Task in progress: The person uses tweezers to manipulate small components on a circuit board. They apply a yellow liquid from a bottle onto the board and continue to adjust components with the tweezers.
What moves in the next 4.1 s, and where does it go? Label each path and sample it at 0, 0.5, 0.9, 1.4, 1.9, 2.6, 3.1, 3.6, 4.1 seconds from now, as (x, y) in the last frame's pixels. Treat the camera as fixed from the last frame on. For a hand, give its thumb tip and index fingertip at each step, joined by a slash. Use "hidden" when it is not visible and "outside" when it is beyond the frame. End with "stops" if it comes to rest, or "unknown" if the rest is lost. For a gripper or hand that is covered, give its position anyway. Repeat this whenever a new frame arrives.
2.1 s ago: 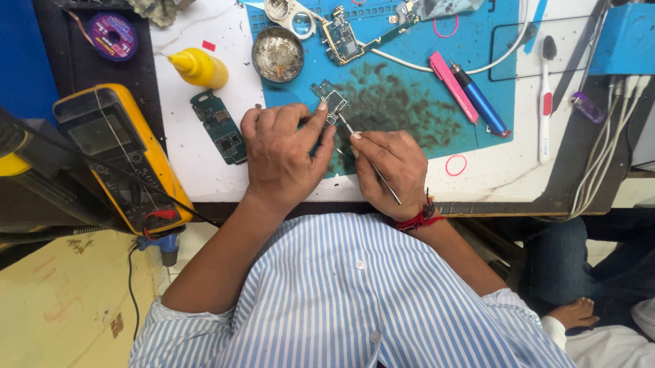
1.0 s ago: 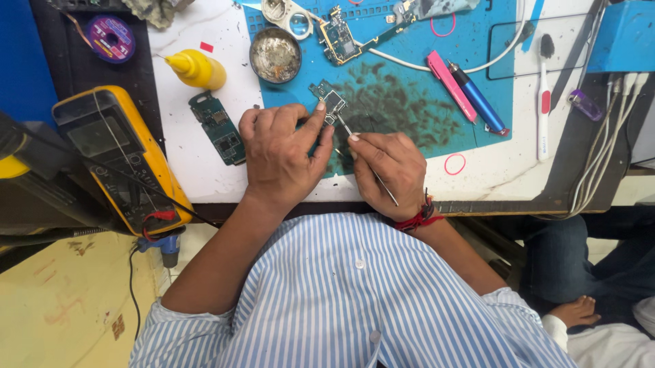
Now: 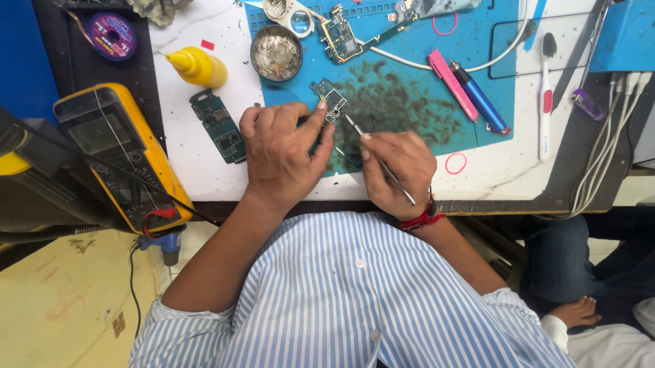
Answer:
metal tweezers: (380, 159) (376, 156) (376, 157) (382, 150) (369, 160) stops
right hand: (366, 148)/(365, 138) (363, 148)/(361, 137) (363, 149)/(361, 138) (367, 144)/(375, 129) (357, 154)/(356, 143) (358, 158)/(355, 144) (357, 154)/(356, 141) stops

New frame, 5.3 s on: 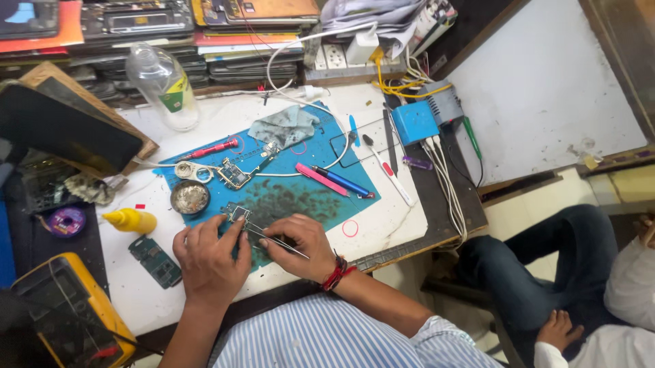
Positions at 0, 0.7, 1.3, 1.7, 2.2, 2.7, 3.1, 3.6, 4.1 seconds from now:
metal tweezers: (276, 241) (357, 158) (357, 160) (354, 161) (352, 163) (353, 161) (354, 162) (354, 160) (355, 156)
left hand: (245, 237)/(240, 220) (311, 151)/(308, 133) (318, 146)/(313, 127) (317, 146)/(310, 126) (317, 144)/(310, 123) (318, 142)/(312, 121) stops
right hand: (267, 243)/(269, 233) (342, 157)/(345, 145) (343, 156)/(344, 147) (344, 159)/(347, 150) (341, 158)/(342, 151) (343, 158)/(344, 148) stops

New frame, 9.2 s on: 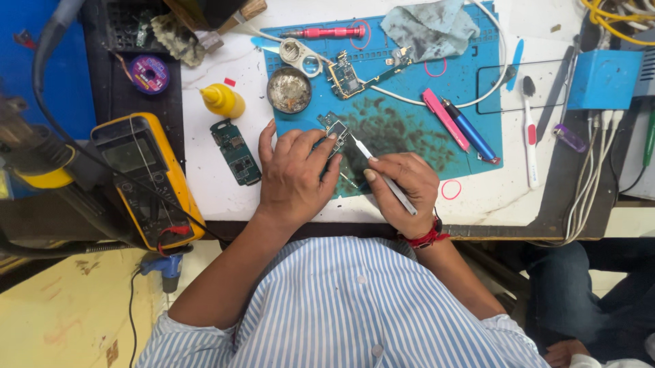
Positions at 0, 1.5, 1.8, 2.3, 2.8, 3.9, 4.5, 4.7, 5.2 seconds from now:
metal tweezers: (383, 173) (373, 175) (367, 177) (369, 178) (371, 180) (398, 147) (400, 124) (377, 116) hidden
left hand: (337, 157)/(332, 137) (337, 156)/(330, 136) (337, 156)/(330, 136) (337, 156)/(330, 136) (337, 159)/(332, 141) (209, 191)/(164, 151) (21, 166)/(0, 136) (136, 147)/(134, 121) (345, 68)/(374, 62)
right hand: (368, 173)/(372, 162) (364, 171)/(363, 164) (362, 175)/(360, 166) (361, 175)/(359, 165) (363, 178)/(362, 168) (387, 147)/(393, 131) (381, 145)/(406, 111) (381, 150)/(416, 116) (430, 135)/(379, 111)

